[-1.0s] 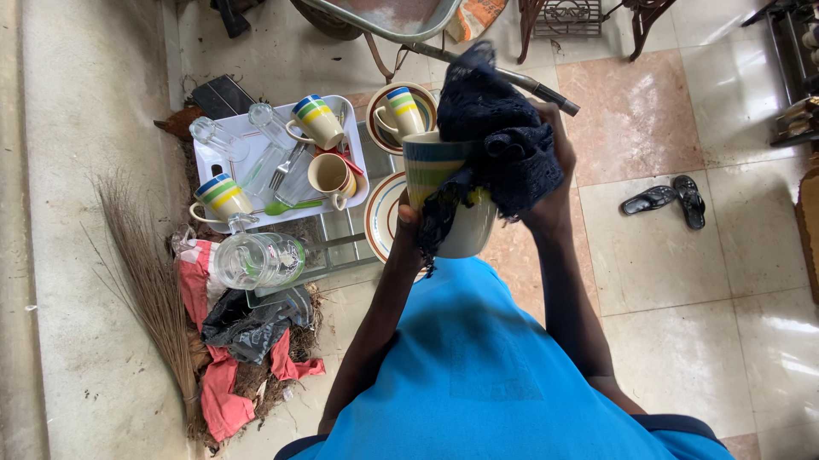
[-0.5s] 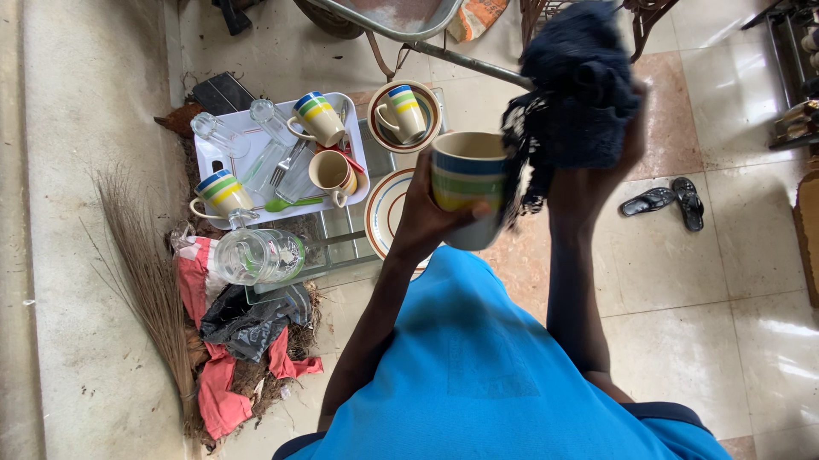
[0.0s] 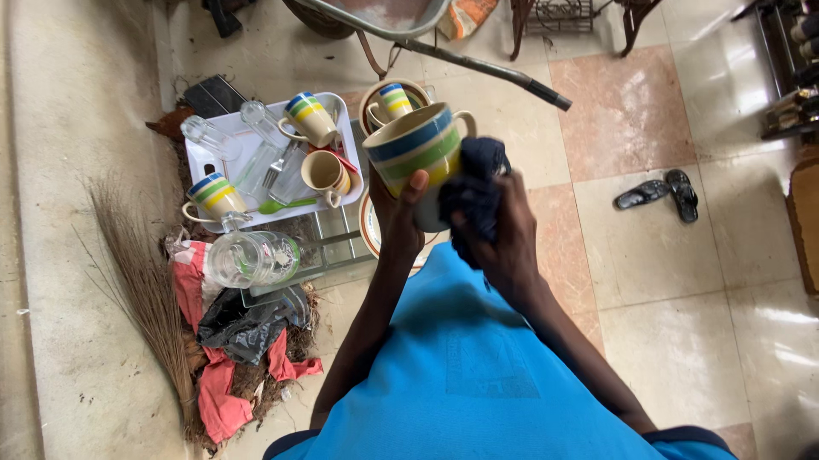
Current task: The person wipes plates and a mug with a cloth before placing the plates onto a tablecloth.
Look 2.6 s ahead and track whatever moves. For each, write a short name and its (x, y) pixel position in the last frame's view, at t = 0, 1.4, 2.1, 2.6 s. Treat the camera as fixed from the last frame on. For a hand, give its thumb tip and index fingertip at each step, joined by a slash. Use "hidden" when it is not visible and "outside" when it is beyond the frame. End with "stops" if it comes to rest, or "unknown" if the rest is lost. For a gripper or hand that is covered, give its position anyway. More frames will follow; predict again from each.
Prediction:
large cream mug with blue, green and yellow stripes: (417, 164) (428, 187) (447, 208) (420, 165)
dark navy cloth: (473, 194) (525, 232) (536, 193) (486, 194)
left hand: (414, 178)/(392, 138) (444, 233)/(397, 132) (417, 241)/(428, 171) (402, 165)/(397, 140)
right hand: (455, 221)/(476, 181) (497, 197)/(488, 189) (513, 156)/(523, 126) (483, 184)/(479, 150)

